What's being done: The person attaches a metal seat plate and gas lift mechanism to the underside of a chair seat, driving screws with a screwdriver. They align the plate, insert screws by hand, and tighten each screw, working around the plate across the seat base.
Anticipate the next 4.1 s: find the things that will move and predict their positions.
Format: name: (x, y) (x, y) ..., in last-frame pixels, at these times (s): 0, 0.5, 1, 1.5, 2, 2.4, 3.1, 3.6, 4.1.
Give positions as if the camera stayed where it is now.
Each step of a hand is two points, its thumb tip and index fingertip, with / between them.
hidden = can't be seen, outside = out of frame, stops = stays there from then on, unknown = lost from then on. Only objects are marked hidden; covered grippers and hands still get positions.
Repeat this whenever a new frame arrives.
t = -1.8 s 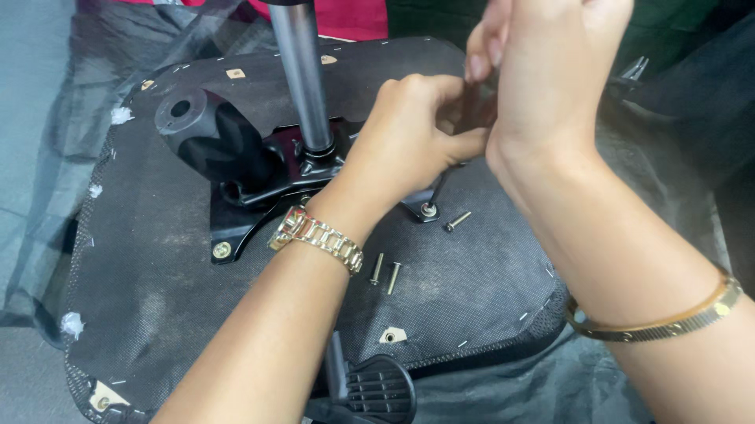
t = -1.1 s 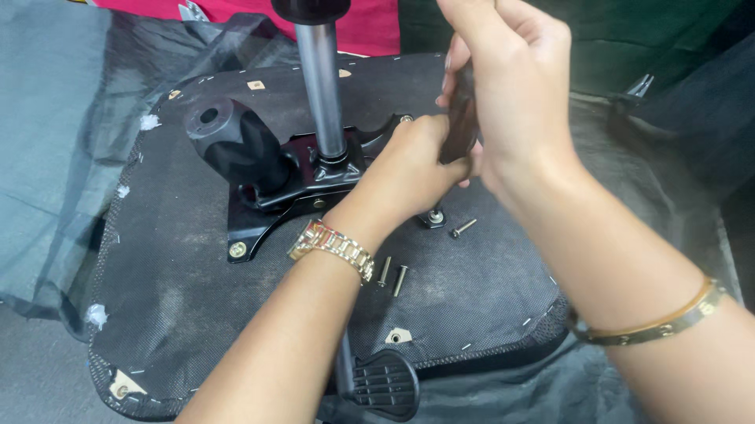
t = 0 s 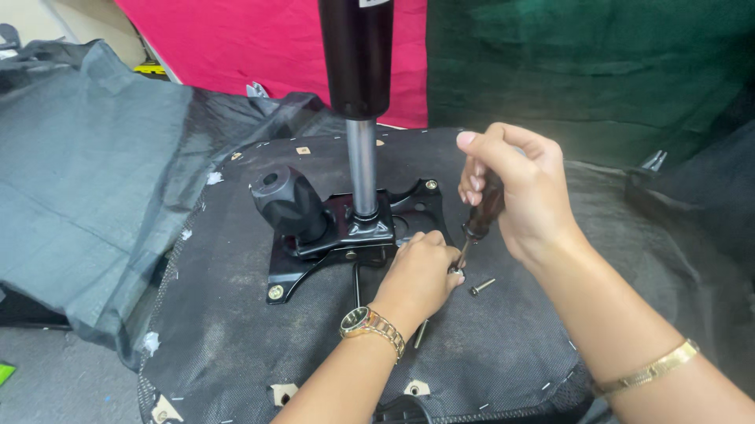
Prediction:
screwdriver with dark red handle: (480, 219) (496, 220) (531, 209) (516, 214) (492, 221) (487, 206) (466, 223) (478, 216) (485, 218)
left hand: (464, 283)/(458, 268) (453, 271)/(454, 264) (455, 286)/(449, 270) (457, 276)/(464, 259) (456, 285)/(468, 255) (465, 288)/(465, 265) (465, 276)/(457, 269) (468, 276)/(460, 270) (501, 200)/(515, 177)
right hand: (467, 139)/(487, 171) (500, 128)/(513, 164) (589, 100)/(585, 147) (564, 117)/(560, 154) (489, 136)/(504, 177) (498, 121)/(510, 139) (449, 181)/(446, 167) (484, 171)/(480, 152) (487, 175)/(495, 149)

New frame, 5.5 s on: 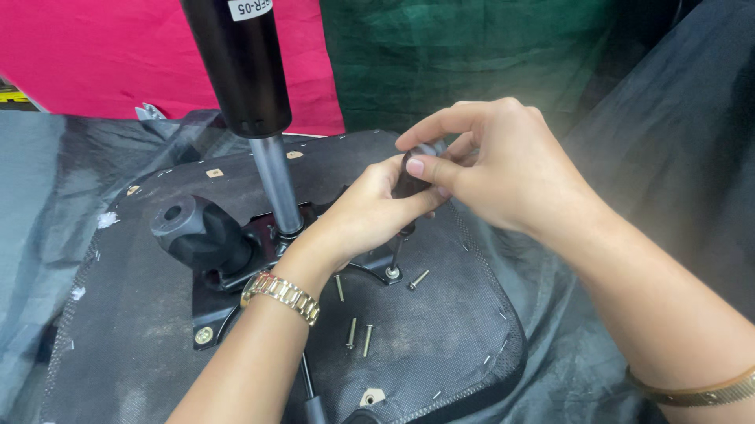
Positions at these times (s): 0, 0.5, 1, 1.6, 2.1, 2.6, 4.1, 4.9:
screwdriver with dark red handle: (408, 198) (407, 197) (408, 199) (415, 206) (414, 207) (419, 204) (435, 218) (442, 214)
silver screw: (392, 272) (388, 277) (403, 271) (404, 273) (403, 271) (401, 273) (454, 278) (459, 275)
left hand: (448, 189)/(441, 185) (448, 192)/(442, 164) (436, 191)/(434, 177) (437, 206)/(433, 194) (435, 214)/(434, 204) (442, 217)/(433, 204) (444, 204)/(440, 182) (449, 196)/(438, 180)
right hand: (416, 166)/(415, 144) (402, 163)/(410, 137) (405, 163)/(422, 139) (406, 173)/(425, 146) (410, 187)/(413, 149) (430, 170)/(426, 146) (415, 188)/(419, 155) (439, 176)/(426, 149)

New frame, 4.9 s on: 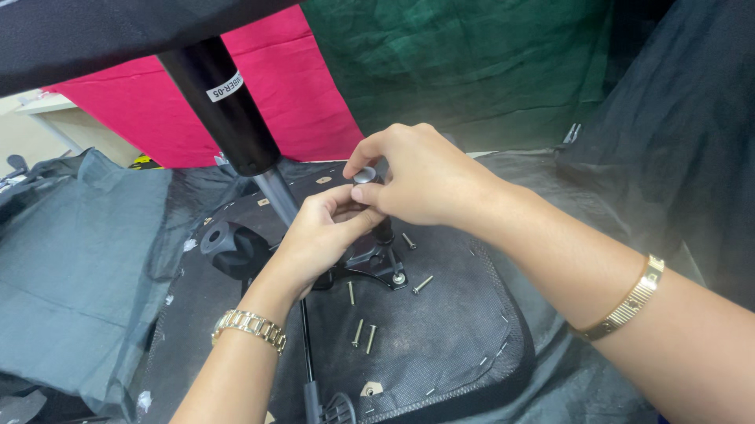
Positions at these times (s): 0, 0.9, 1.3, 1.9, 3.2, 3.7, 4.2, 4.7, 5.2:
screwdriver with dark red handle: (381, 226) (380, 232) (380, 237) (379, 234) (364, 239) (365, 235) (369, 230) (369, 222) (372, 219)
silver screw: (399, 278) (394, 286) (395, 285) (394, 284) (382, 285) stops
left hand: (384, 211)/(386, 197) (385, 218)/(383, 200) (385, 221)/(386, 212) (385, 223)/(380, 203) (368, 217)/(373, 203) (373, 218)/(374, 203) (376, 205)/(378, 182) (377, 204)/(372, 187) (383, 219)/(367, 186)
right hand: (363, 196)/(358, 174) (341, 193)/(354, 170) (345, 203)/(355, 176) (352, 194)/(353, 176) (336, 200)/(328, 183) (349, 195)/(343, 179) (347, 189)/(341, 165) (352, 177)/(347, 162) (355, 176)/(355, 163)

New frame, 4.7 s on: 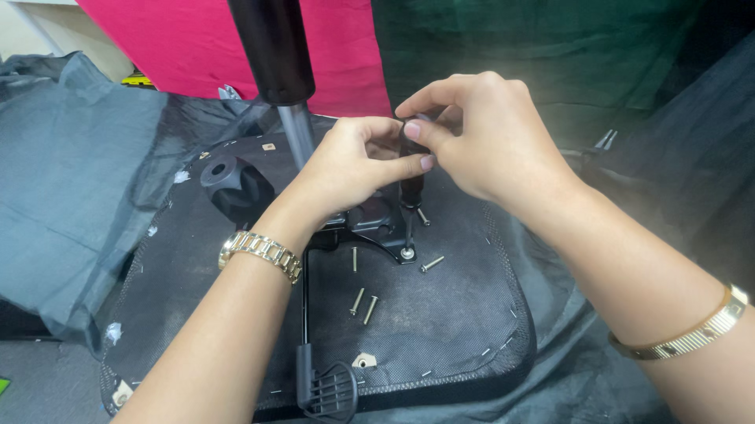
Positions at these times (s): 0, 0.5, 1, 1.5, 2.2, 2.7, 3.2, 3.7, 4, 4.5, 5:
screwdriver with dark red handle: (412, 184) (414, 181) (419, 169) (312, 150) (216, 175) (193, 147) (219, 139) (222, 142) (220, 145) (223, 144) (214, 138)
silver screw: (407, 253) (404, 254) (411, 273) stops
left hand: (426, 165)/(418, 146) (429, 182)/(411, 143) (392, 175)/(395, 151) (220, 190)/(244, 183) (246, 203)/(256, 197) (225, 200)/(242, 181) (242, 193)/(251, 186) (243, 192)/(253, 185) (245, 197)/(254, 188) (243, 197)/(251, 191) (237, 197)/(246, 195)
right hand: (410, 127)/(404, 110) (410, 128)/(409, 114) (400, 162)/(403, 97) (299, 114)/(329, 52) (165, 163)/(153, 119) (191, 127)/(198, 90) (175, 113)/(166, 72) (171, 112)/(178, 73) (162, 110)/(172, 67) (172, 108)/(187, 71) (156, 99)/(161, 55)

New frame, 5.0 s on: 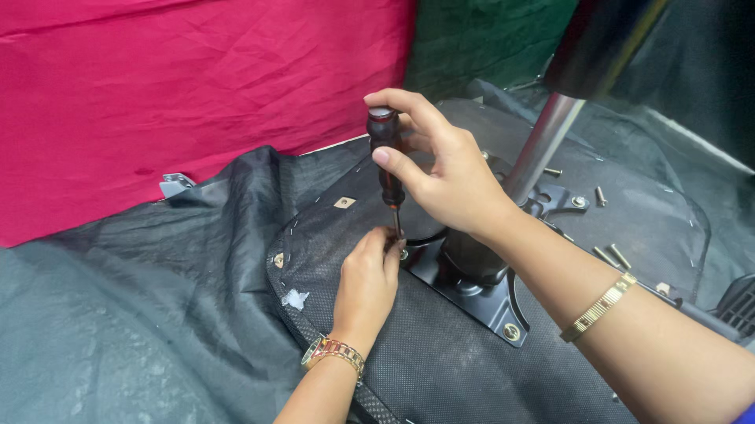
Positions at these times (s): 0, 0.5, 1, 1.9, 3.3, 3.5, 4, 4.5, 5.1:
screwdriver with dark red handle: (392, 179) (396, 182) (397, 184) (403, 180) (397, 179) (402, 179) (402, 188) (408, 184) (403, 187)
left hand: (398, 238)/(394, 234) (400, 241)/(393, 238) (404, 250)/(394, 240) (406, 253)/(399, 244) (411, 250)/(393, 248) (410, 248)/(392, 219) (421, 112)/(390, 69) (412, 124)/(404, 88) (432, 119)/(388, 112)
right hand: (367, 154)/(365, 94) (371, 157)/(375, 107) (376, 160)/(376, 111) (384, 149)/(388, 106) (392, 139)/(383, 108) (402, 130)/(388, 107) (409, 132)/(391, 108) (430, 114)/(402, 104) (388, 172)/(393, 103)

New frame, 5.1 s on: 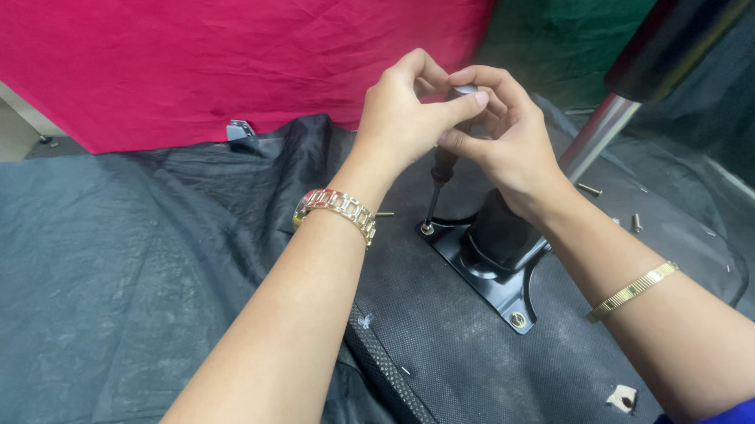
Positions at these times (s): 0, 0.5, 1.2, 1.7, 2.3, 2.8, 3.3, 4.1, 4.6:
left hand: (485, 98)/(446, 90) (489, 93)/(439, 94) (485, 84)/(455, 86) (495, 76)/(461, 70) (490, 81)/(448, 69) (483, 93)/(444, 88) (472, 80)/(472, 76) (473, 85)/(456, 71) (484, 98)/(445, 89)
right hand: (436, 138)/(452, 79) (449, 132)/(464, 81) (449, 121)/(460, 80) (451, 126)/(462, 65) (447, 129)/(461, 65) (446, 133)/(454, 69) (447, 122)/(452, 73) (442, 125)/(454, 69) (441, 134)/(451, 78)

